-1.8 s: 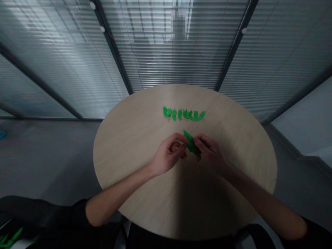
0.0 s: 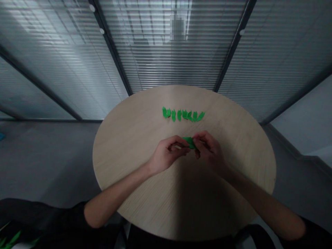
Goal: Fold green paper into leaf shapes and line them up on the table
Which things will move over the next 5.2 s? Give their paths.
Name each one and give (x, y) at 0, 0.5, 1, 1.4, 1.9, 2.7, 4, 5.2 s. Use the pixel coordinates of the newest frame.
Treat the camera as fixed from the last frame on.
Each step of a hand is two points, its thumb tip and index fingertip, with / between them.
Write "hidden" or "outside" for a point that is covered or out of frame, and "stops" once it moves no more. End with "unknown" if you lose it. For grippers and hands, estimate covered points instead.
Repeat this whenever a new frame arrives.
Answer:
left hand: (191, 151)/(187, 148) (191, 153)/(185, 150) (190, 152)/(185, 149) (189, 153)/(185, 146) (189, 152)/(185, 148) (183, 140)/(180, 134) (180, 136)/(179, 136) (183, 140)/(179, 135)
right hand: (194, 139)/(194, 141) (192, 144)/(191, 145) (193, 147)/(191, 145) (193, 148)/(191, 144) stops

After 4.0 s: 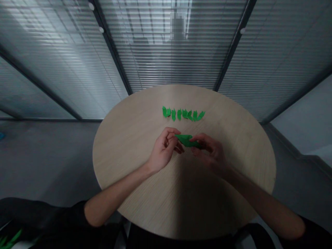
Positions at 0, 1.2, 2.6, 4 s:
folded green paper leaf: (187, 140) (187, 141) (186, 141) (181, 151)
left hand: (180, 135)/(179, 135) (183, 140)/(178, 134) (181, 142)/(179, 136) (178, 157)/(180, 154)
right hand: (191, 148)/(191, 143) (191, 148)/(190, 143) (191, 148)/(190, 143) (187, 154)/(182, 151)

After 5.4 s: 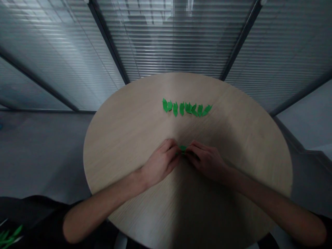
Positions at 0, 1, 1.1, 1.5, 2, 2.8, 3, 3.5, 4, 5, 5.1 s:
left hand: (181, 156)/(183, 156) (180, 155)/(179, 157) (180, 154)/(180, 156) (178, 154)/(178, 157) (179, 153)/(177, 157) (178, 153)/(176, 155) (177, 153)/(177, 153) (178, 150)/(177, 148) (176, 151)/(179, 151) (180, 156)/(181, 156) (181, 155)/(181, 156)
right hand: (187, 154)/(185, 155) (187, 154)/(186, 154) (187, 153)/(185, 155) (187, 152)/(186, 154) (185, 151)/(187, 154) (185, 151)/(189, 153) (186, 151)/(190, 153) (185, 151)/(189, 153) (187, 146)/(189, 149) (187, 155)/(186, 156) (186, 156)/(185, 156)

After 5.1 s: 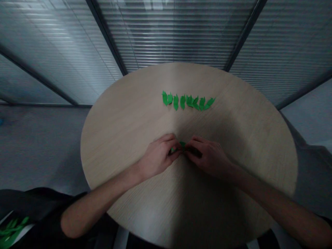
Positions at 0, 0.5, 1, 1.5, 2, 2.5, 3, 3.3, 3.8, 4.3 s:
left hand: (181, 151)/(181, 153) (179, 150)/(178, 153) (178, 149)/(177, 152) (178, 149)/(177, 152) (180, 148)/(176, 148) (177, 148)/(177, 147) (177, 148)/(177, 146) (176, 149)/(176, 146) (176, 149)/(179, 149) (184, 154)/(185, 150)
right hand: (187, 152)/(186, 152) (186, 150)/(186, 152) (186, 149)/(187, 150) (186, 149)/(188, 150) (185, 148)/(189, 150) (186, 149)/(190, 150) (186, 149)/(190, 150) (188, 150)/(192, 151) (190, 141)/(188, 140) (188, 150)/(187, 148)

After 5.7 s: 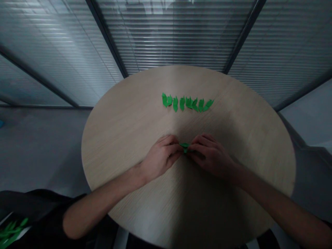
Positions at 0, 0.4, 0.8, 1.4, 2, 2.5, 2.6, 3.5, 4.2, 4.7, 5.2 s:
left hand: (182, 152)/(183, 153) (182, 150)/(183, 153) (182, 150)/(181, 154) (182, 149)/(180, 153) (180, 148)/(179, 151) (180, 148)/(178, 151) (180, 149)/(178, 151) (181, 148)/(179, 149) (180, 149)/(178, 149) (179, 148)/(179, 145) (181, 150)/(183, 146)
right hand: (188, 153)/(186, 152) (189, 152)/(188, 154) (189, 150)/(188, 152) (189, 150)/(190, 152) (188, 148)/(191, 152) (189, 148)/(191, 151) (189, 148)/(192, 151) (188, 148)/(191, 148) (188, 148)/(191, 147) (188, 149)/(189, 145) (188, 149)/(186, 145)

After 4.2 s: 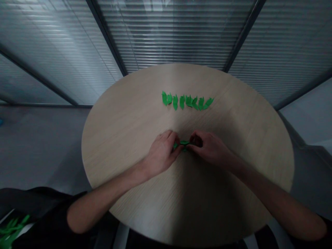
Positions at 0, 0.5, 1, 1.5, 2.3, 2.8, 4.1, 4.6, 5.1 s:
left hand: (180, 146)/(178, 146) (179, 145)/(179, 143) (180, 147)/(183, 143) (182, 146)/(182, 145) (183, 153)/(183, 151) (183, 152)/(184, 152) (181, 148)/(181, 150) stops
right hand: (188, 146)/(191, 144) (188, 146)/(189, 142) (188, 146)/(185, 142) (192, 147)/(188, 141) (189, 150)/(187, 151) (188, 151)/(187, 150) (188, 146)/(190, 149) stops

